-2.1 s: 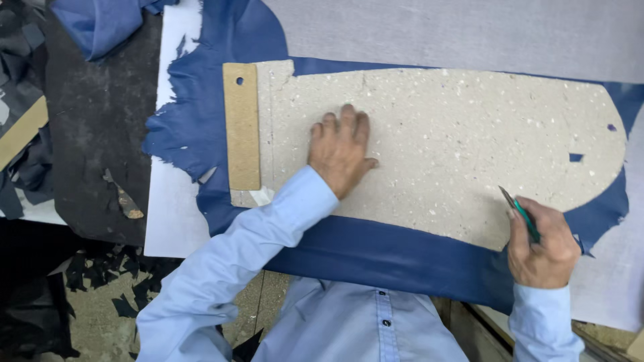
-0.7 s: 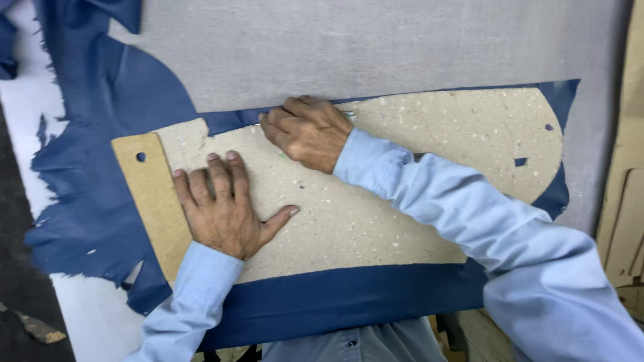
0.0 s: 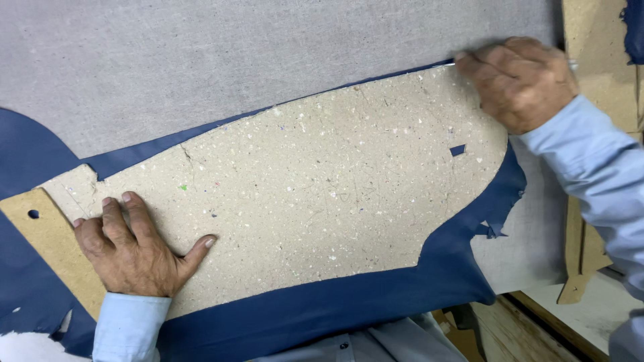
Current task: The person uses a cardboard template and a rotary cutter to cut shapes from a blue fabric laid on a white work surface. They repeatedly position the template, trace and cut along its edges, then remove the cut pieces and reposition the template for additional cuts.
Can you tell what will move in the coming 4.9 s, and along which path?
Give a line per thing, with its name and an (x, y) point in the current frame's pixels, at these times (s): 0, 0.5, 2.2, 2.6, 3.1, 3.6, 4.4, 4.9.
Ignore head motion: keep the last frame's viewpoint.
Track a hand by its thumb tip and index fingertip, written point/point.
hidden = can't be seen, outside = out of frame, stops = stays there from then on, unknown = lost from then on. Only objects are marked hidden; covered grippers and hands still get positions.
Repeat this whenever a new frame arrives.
tan cardboard ruler with a hole: (58, 256) (58, 256) (58, 256) (59, 245) (72, 242) (67, 206) (45, 203) (41, 203)
teal-handled cutting knife: (513, 64) (368, 106) (60, 34) (229, 141) (205, 149) (180, 177) stops
left hand: (210, 243)/(127, 201) (223, 224)/(147, 181) (218, 221)/(145, 183) (155, 234)/(66, 231) (124, 248)/(39, 246) (100, 222)/(65, 179) (61, 232)/(32, 206) (62, 232)/(34, 205)
right hand: (471, 61)/(460, 59) (357, 108)/(350, 101) (81, 35)/(60, 38) (207, 143)/(195, 124) (192, 157)/(177, 134) (161, 196)/(136, 174) (150, 186)/(135, 168) (147, 185)/(134, 167)

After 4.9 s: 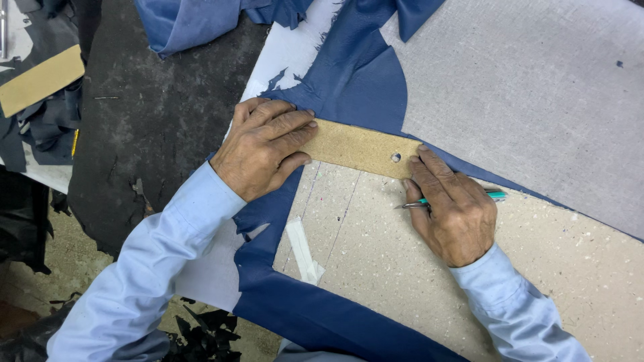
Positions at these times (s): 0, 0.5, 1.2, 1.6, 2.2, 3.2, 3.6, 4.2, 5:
tan cardboard ruler with a hole: (342, 143) (342, 144) (326, 137) (326, 137) (326, 137) (339, 131) (349, 242) stops
teal-handled cutting knife: (451, 200) (450, 199) (392, 126) (355, 119) (397, 134) outside (503, 346) (462, 140) (463, 351)
ragged blue leather hide: (352, 327) (352, 327) (352, 327) (352, 327) (352, 327) (352, 327) (352, 327) (361, 329) (373, 317)
thin blue leather offcut strip: (468, 168) (468, 168) (468, 168) (468, 168) (468, 168) (468, 168) (468, 168) (430, 145) (609, 148)
left hand: (308, 162)/(314, 131) (309, 159)/(315, 129) (395, 252)/(397, 168) (396, 258)/(396, 178) (390, 259)/(394, 174) (348, 155)/(367, 103) (359, 244)/(382, 218) (314, 88)/(299, 50) (340, 259)/(347, 204)
right hand: (407, 183)/(415, 166) (406, 187)/(414, 164) (389, 133)/(382, 110) (358, 128)/(349, 110) (402, 143)/(389, 124) (482, 349)/(507, 338) (492, 320)/(512, 309) (458, 150)/(464, 144) (449, 331)/(478, 312)

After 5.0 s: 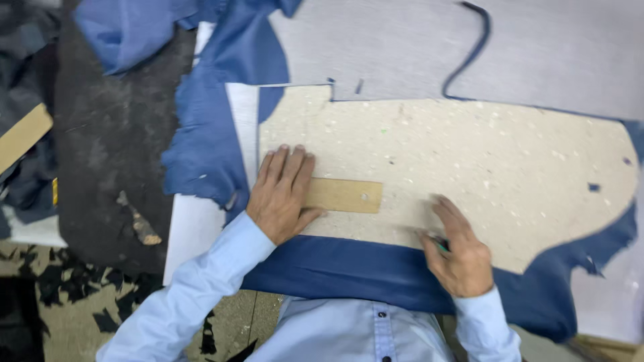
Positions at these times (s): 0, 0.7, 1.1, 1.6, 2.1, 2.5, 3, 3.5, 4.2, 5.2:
large speckled cardboard template: (438, 171) (414, 164) (440, 169) (567, 223) outside outside outside stops
tan cardboard ruler with a hole: (322, 193) (319, 210) (320, 209) (422, 216) outside outside outside stops
teal-handled cutting knife: (440, 244) (510, 299) (523, 288) (613, 340) outside outside (625, 178) (597, 167) outside outside
smooth blue leather sleeve panel: hidden hidden hidden (322, 157) (322, 157) (430, 175) (457, 138) (430, 132) (412, 140) (412, 140)
left hand: (318, 209)/(306, 155) (352, 250)/(355, 197) (347, 241)/(350, 193) (398, 220)/(430, 206) (452, 181)/(456, 136) (277, 134)/(231, 99) (251, 66)/(234, 79) (257, 96)/(235, 83) (344, 144)/(315, 97) (412, 219)/(407, 178)
right hand: (426, 235)/(439, 207) (522, 269)/(534, 257) (518, 255)/(516, 259) (628, 316)/(619, 328) outside outside (590, 168)/(624, 168) (565, 153)/(575, 163) outside/(637, 153) outside

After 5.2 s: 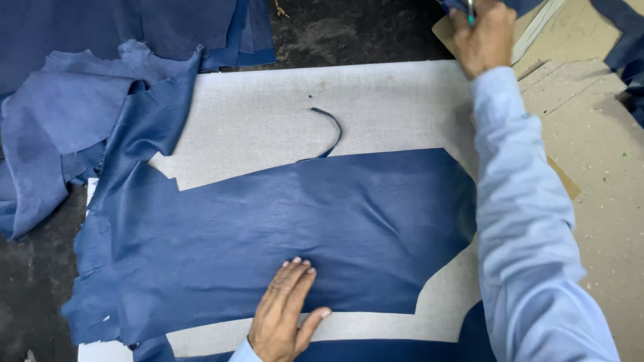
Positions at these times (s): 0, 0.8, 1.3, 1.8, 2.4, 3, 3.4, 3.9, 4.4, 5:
teal-handled cutting knife: (471, 15) (533, 160) (591, 296) (493, 208) (523, 229) (296, 242) (335, 242) (329, 263) (324, 269) hidden
smooth blue leather sleeve panel: (302, 241) (302, 241) (302, 241) (302, 241) (262, 254) (223, 267) (252, 233) (253, 249) (250, 251) (424, 304)
suede-side blue leather sleeve panel: (508, 6) outside (292, 265) (295, 230) (335, 224) (217, 266) (250, 234) (254, 258) (258, 257) (427, 308)
thin blue leather offcut strip: (339, 131) (339, 131) (339, 131) (339, 131) (339, 131) (339, 131) (339, 131) (335, 149) (317, 119) (199, 185)
left hand: (331, 310)/(315, 271) (414, 305)/(430, 296) (138, 350)/(143, 353) (245, 307)/(253, 286) (264, 316)/(256, 288) (251, 314)/(235, 285) (241, 323)/(227, 293) (315, 204)/(305, 169) (288, 105)/(289, 105) (187, 233)/(175, 215)
right hand: outside (589, 344)/(549, 320) (568, 286)/(536, 276) (450, 206)/(491, 195) (482, 203)/(489, 194) (266, 252)/(274, 214) (304, 238)/(319, 235) (304, 261)/(317, 253) (303, 266)/(311, 262) (438, 322)/(427, 281)

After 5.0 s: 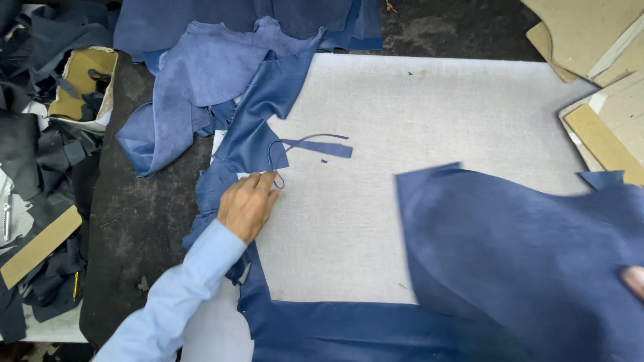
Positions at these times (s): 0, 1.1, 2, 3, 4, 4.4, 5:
large speckled cardboard template: (622, 121) (622, 121) hidden outside hidden hidden outside
tan cardboard ruler with a hole: (607, 146) (607, 146) (607, 146) (607, 146) (547, 174) (526, 184) (526, 184)
teal-handled cutting knife: hidden (497, 250) (436, 15) outside hidden hidden outside
smooth blue leather sleeve panel: (528, 261) (411, 193) outside hidden hidden hidden hidden
suede-side blue leather sleeve panel: (538, 261) (418, 195) outside hidden hidden hidden hidden
left hand: (282, 189)/(274, 170) (350, 196)/(323, 178) outside outside/(395, 307) outside/(415, 304) outside/(420, 311) outside/(604, 334)
right hand: (566, 263)/(546, 233) (473, 228)/(481, 219) outside outside unknown

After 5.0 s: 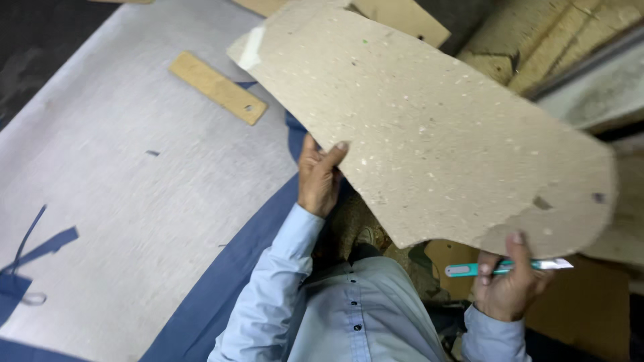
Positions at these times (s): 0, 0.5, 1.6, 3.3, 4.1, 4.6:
large speckled cardboard template: (423, 131) (475, 244) (573, 292) hidden hidden hidden
teal-handled cutting knife: (508, 266) (466, 340) (465, 326) (257, 56) hidden hidden
ragged blue leather hide: (247, 256) (247, 256) (247, 256) (195, 199) (205, 196) (245, 223)
left hand: (347, 145)/(335, 126) (400, 241)/(416, 223) (349, 334)/(340, 320) (16, 304)/outside outside outside
right hand: (512, 240)/(519, 239) (489, 314)/(490, 306) (450, 306)/(460, 299) (252, 58)/(242, 42) (307, 63)/(307, 64) unknown

